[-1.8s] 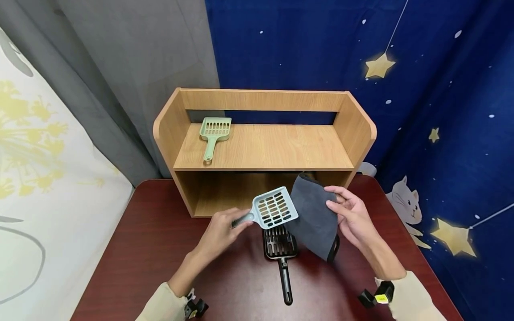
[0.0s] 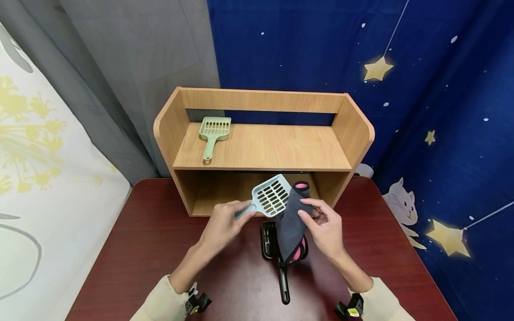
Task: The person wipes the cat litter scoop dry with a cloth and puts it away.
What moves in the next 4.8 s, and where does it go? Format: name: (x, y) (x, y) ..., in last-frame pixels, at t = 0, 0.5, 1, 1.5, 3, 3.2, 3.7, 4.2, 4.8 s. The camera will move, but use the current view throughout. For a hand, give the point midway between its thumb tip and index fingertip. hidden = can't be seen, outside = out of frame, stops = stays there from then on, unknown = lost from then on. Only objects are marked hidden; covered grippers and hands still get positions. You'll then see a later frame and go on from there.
light blue litter scoop: (267, 199) (266, 178) (257, 147) (251, 137) (256, 136) stops
dark grey and pink cloth: (293, 223) (312, 221) (329, 228) (327, 230) (336, 227) stops
left hand: (248, 208) (245, 188) (240, 157) (239, 147) (248, 195) (253, 211) (263, 237) (272, 246) (268, 249)
right hand: (298, 207) (318, 204) (332, 210) (330, 214) (342, 211) stops

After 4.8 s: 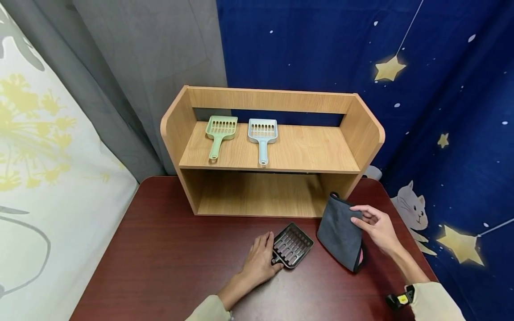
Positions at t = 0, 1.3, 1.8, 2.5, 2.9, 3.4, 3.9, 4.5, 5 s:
black litter scoop: (287, 251) (283, 247) (293, 244) (282, 238) (289, 241) (280, 236) (270, 231) (276, 229) (277, 228)
dark grey and pink cloth: (341, 232) (339, 230) (316, 220) (318, 224) (309, 220) (311, 221) (322, 221) (298, 233) (304, 233)
left hand: (273, 250) (263, 247) (272, 244) (262, 238) (268, 241) (259, 236) (250, 234) (265, 232) (265, 232)
right hand: (348, 215) (344, 213) (313, 208) (311, 208) (299, 208) (302, 207) (322, 198) (279, 213) (285, 221)

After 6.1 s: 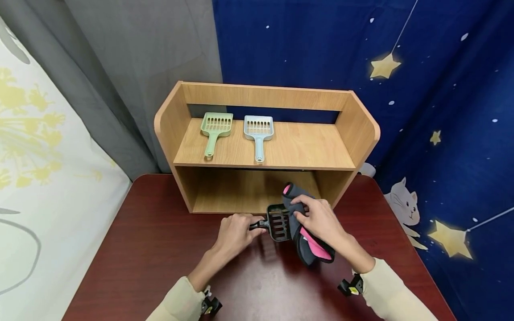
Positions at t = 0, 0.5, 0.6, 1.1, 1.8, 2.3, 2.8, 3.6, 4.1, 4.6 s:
black litter scoop: (275, 224) (274, 219) (274, 219) (284, 226) (268, 219) (279, 222) (275, 225) (261, 215) (263, 207) (265, 203)
dark grey and pink cloth: (306, 226) (311, 213) (311, 211) (294, 206) (312, 220) (290, 201) (296, 204) (309, 218) (292, 224) (276, 235)
left hand: (260, 227) (253, 222) (254, 221) (263, 225) (245, 220) (259, 223) (255, 223) (240, 222) (245, 220) (252, 216)
right hand: (289, 209) (309, 195) (312, 192) (297, 193) (315, 195) (300, 196) (301, 199) (314, 202) (294, 212) (273, 223)

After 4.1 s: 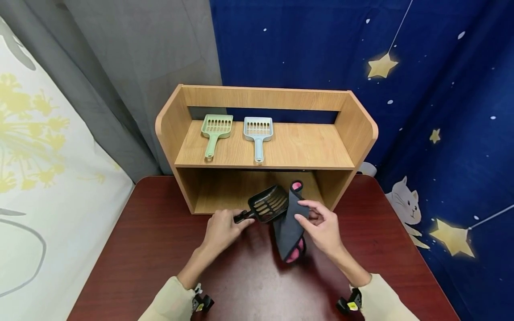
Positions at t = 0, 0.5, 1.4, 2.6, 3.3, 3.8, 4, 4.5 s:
black litter scoop: (263, 207) (265, 203) (259, 207) (262, 201) (253, 195) (249, 189) (246, 187) (244, 184)
dark grey and pink cloth: (292, 224) (275, 234) (286, 222) (305, 223) (343, 222) (366, 221) (370, 220) (359, 225)
left hand: (246, 220) (253, 216) (247, 217) (244, 215) (238, 210) (237, 202) (236, 199) (237, 196)
right hand: (293, 211) (273, 223) (285, 212) (314, 208) (351, 209) (377, 208) (380, 207) (358, 216)

